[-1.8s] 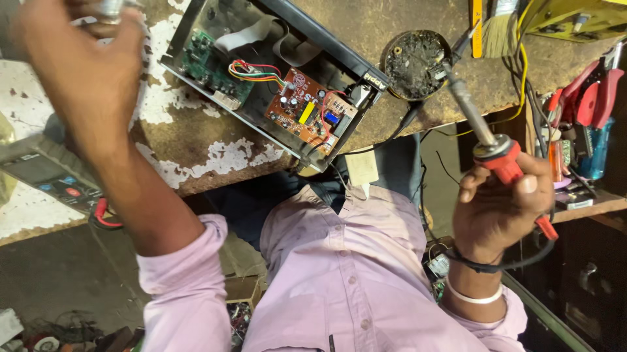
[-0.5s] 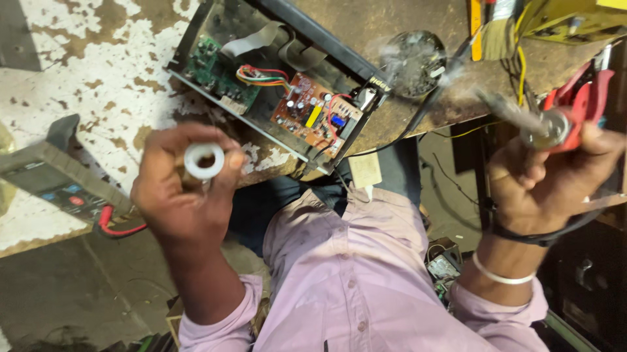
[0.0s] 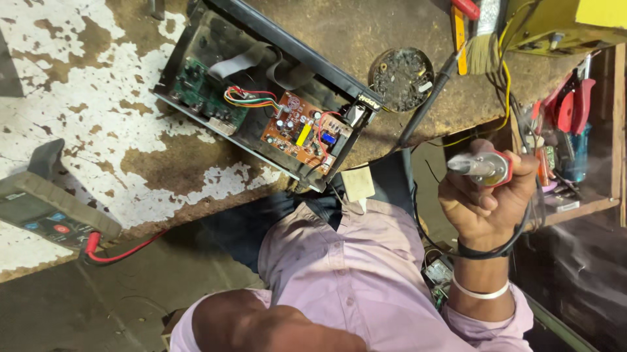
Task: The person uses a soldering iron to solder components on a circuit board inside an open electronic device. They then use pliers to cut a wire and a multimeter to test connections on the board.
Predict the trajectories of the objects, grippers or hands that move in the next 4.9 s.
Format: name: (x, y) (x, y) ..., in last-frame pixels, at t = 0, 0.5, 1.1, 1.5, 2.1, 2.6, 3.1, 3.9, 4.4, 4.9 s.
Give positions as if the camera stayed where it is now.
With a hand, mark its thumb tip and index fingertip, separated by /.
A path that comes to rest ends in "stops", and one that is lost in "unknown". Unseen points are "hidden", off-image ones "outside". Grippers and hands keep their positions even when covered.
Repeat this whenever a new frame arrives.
red-handled soldering iron: (487, 168) (499, 160) (494, 169) (486, 172) (506, 163) (488, 143) (498, 138) (500, 137) (494, 142) (494, 142)
white spool of solder wire: (232, 218) (280, 240) (349, 271) (348, 264) (201, 182) (161, 171) (130, 163) stops
left hand: outside/(342, 350) outside/(340, 342) (392, 225)/(369, 217) (389, 218)/(368, 212) (236, 143)/(214, 137) (167, 125)/(87, 105) (350, 94)/(348, 70) (295, 146)/(301, 145) (286, 159)/(291, 139) (279, 153)/(290, 149)
right hand: (516, 157)/(493, 163) (525, 153)/(500, 152) (532, 157)/(502, 161) (526, 160)/(495, 163) (542, 155)/(514, 160) (538, 176)/(502, 157) (532, 179)/(495, 147) (539, 190)/(500, 169) (533, 189)/(498, 163) (535, 193)/(500, 165)

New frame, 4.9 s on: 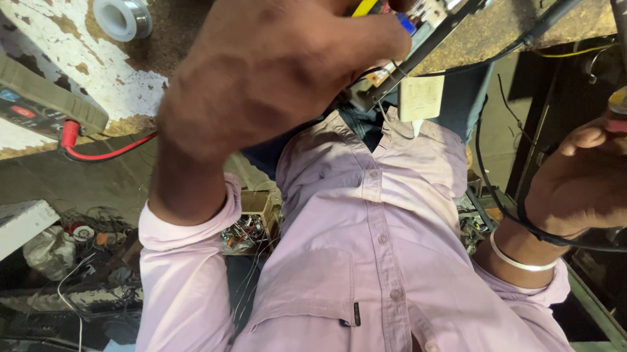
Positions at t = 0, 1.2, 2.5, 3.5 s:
red-handled soldering iron: (618, 108) hidden (551, 135) (485, 174)
left hand: (358, 44)/(375, 41) (337, 59)/(352, 45) (332, 58)/(341, 56) (342, 50)/(369, 44)
right hand: outside/(610, 141) outside (623, 150)/(567, 157) (520, 220)/(524, 184)

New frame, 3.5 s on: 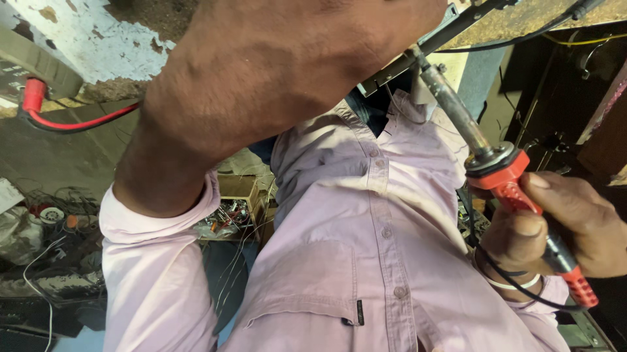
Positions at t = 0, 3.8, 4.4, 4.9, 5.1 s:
red-handled soldering iron: (495, 166) hidden outside hidden hidden
left hand: (362, 14)/(393, 9) (344, 15)/outside (382, 62)/(435, 2) (450, 56)/(474, 39) (443, 83)/(462, 67)
right hand: (532, 214)/(534, 177) (601, 223)/(591, 191) outside outside outside

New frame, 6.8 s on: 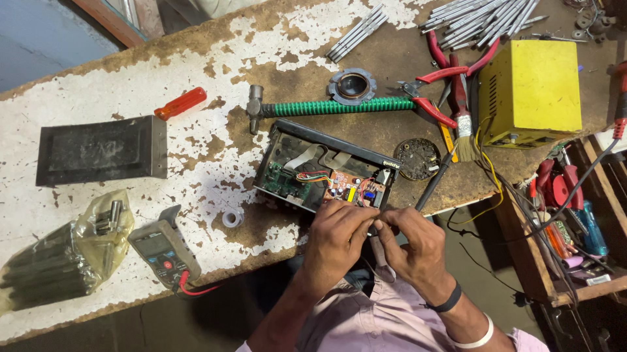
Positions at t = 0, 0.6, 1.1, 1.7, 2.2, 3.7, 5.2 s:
right hand: (378, 222)/(384, 219) (382, 218)/(386, 217) (378, 226)/(387, 207) (382, 215)/(388, 213) (383, 224)/(392, 212) (371, 216)/(379, 215) (373, 215)/(379, 209)

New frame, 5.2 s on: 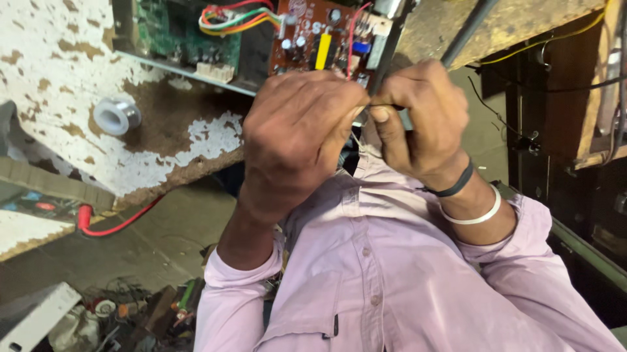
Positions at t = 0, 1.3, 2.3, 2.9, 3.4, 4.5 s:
red-handled cutting pliers: hidden (502, 92) (341, 143) (347, 143) (347, 142) hidden
thin red and black wire pair: (352, 44) (353, 54) (336, 75) (338, 77) (341, 77) (346, 63)
left hand: (360, 104)/(360, 91) (362, 109)/(354, 100) (360, 109)/(349, 100) (356, 113)/(351, 100) (356, 115)/(354, 102) (361, 104)/(355, 93)
right hand: (370, 100)/(382, 87) (470, 121)/(464, 104) (387, 140)/(382, 121) (384, 143)/(381, 131) (370, 134)/(374, 134) (499, 39)/(514, 26)

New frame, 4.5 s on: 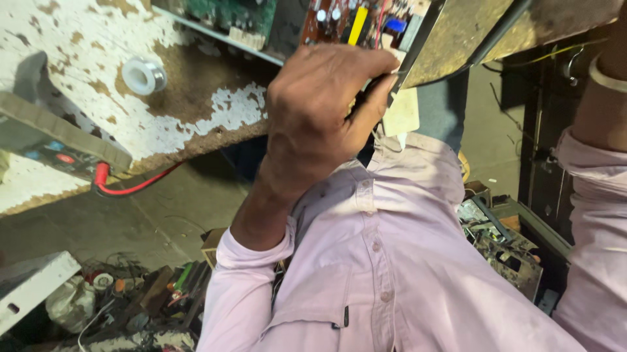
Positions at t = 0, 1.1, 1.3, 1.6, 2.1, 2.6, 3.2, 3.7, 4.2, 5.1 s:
round yellow flux tin: hidden (466, 61) (446, 72) (431, 81) (419, 82) (444, 89) (444, 89) (435, 94) (426, 97) (479, 79)
thin red and black wire pair: (380, 29) (371, 21) (374, 47) (375, 53) (375, 62) (371, 64) (366, 67) (369, 71) (369, 71) (361, 63)
left hand: (391, 79)/(387, 64) (376, 65)/(369, 48) (380, 59)/(360, 52) (372, 66)/(355, 59) (370, 73)/(358, 70) (365, 78)/(358, 60) (371, 86)/(352, 64) (369, 86)/(349, 69) (366, 87)/(346, 69) (363, 86)/(347, 55)
right hand: (531, 29)/(548, 17) (441, 124)/outside (414, 129)/(542, 19) (405, 133)/(516, 32) (407, 160)/(471, 35) (420, 155)/(492, 37) (452, 156)/(485, 43) (431, 160)/(484, 37) (416, 162)/(471, 44) (476, 126)/(513, 49)

